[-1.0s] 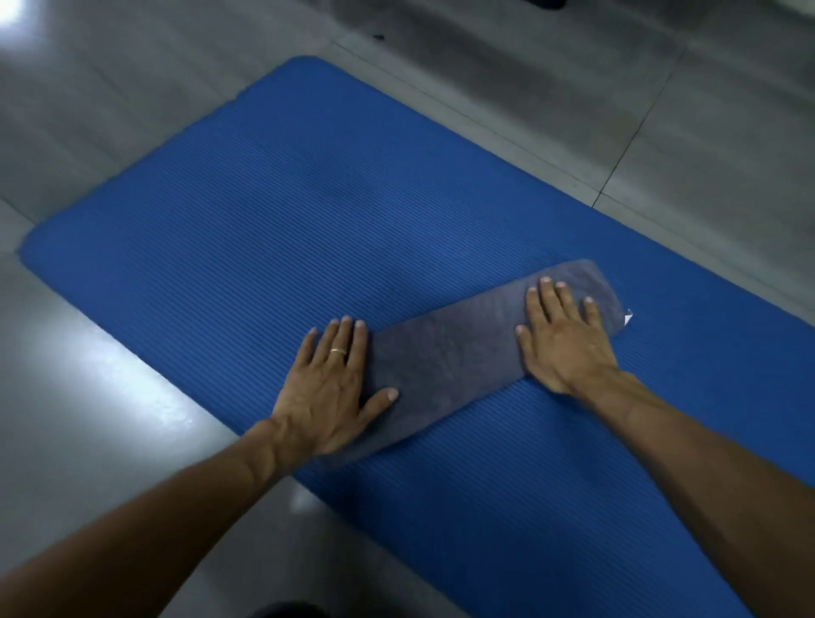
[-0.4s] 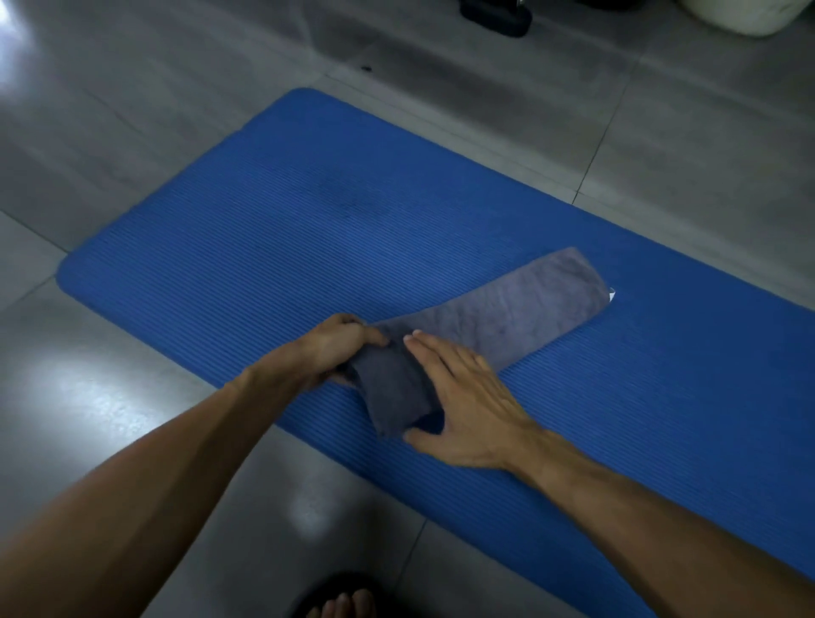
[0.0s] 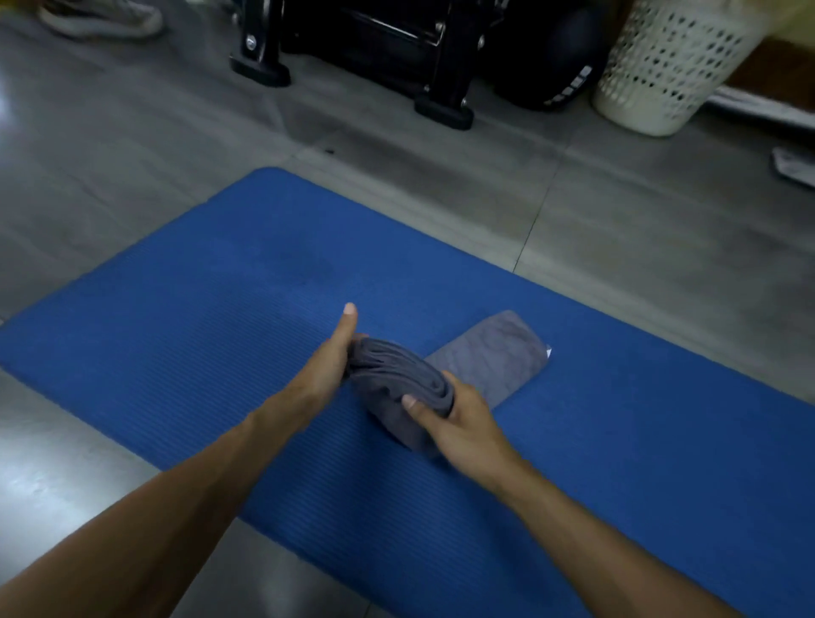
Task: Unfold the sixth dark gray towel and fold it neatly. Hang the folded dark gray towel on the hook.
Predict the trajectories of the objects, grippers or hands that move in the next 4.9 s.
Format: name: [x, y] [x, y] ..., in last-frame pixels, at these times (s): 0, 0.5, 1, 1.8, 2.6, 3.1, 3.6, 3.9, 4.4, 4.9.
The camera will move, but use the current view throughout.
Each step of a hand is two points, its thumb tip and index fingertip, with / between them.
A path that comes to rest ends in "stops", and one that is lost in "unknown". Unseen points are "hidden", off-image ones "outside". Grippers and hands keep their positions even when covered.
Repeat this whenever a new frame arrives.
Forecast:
dark gray towel: [430, 380] [499, 394] [476, 388] [475, 386] [478, 370] outside hidden hidden hidden hidden
left hand: [357, 302]/[395, 355] [478, 413]/[451, 398] [481, 465]/[485, 419] [471, 482]/[485, 417] [450, 367]/[437, 344] [670, 398]/[644, 379] unknown
right hand: [405, 395]/[398, 378] [535, 348]/[526, 342] [500, 349]/[507, 334] [504, 340]/[492, 312] [505, 385]/[514, 365] outside unknown

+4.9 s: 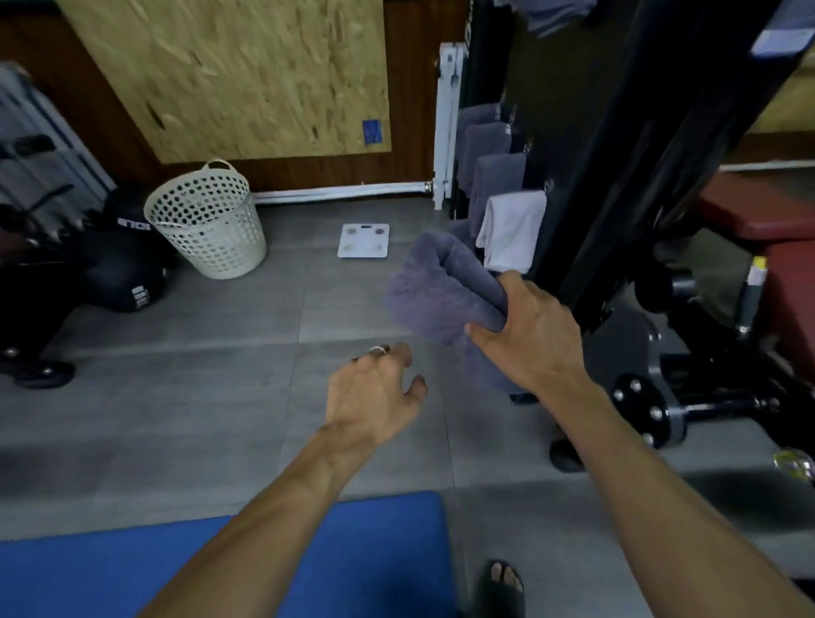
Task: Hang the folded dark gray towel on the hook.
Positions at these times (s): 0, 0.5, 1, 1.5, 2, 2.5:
dark gray towel: [453, 303] [477, 156] [457, 52] outside outside outside
left hand: [421, 369]/[409, 351] [447, 156]/[442, 89] [467, 22]/[474, 14] outside outside outside
right hand: [472, 321]/[501, 300] [489, 174]/[499, 153] [471, 29]/[471, 26] outside outside outside

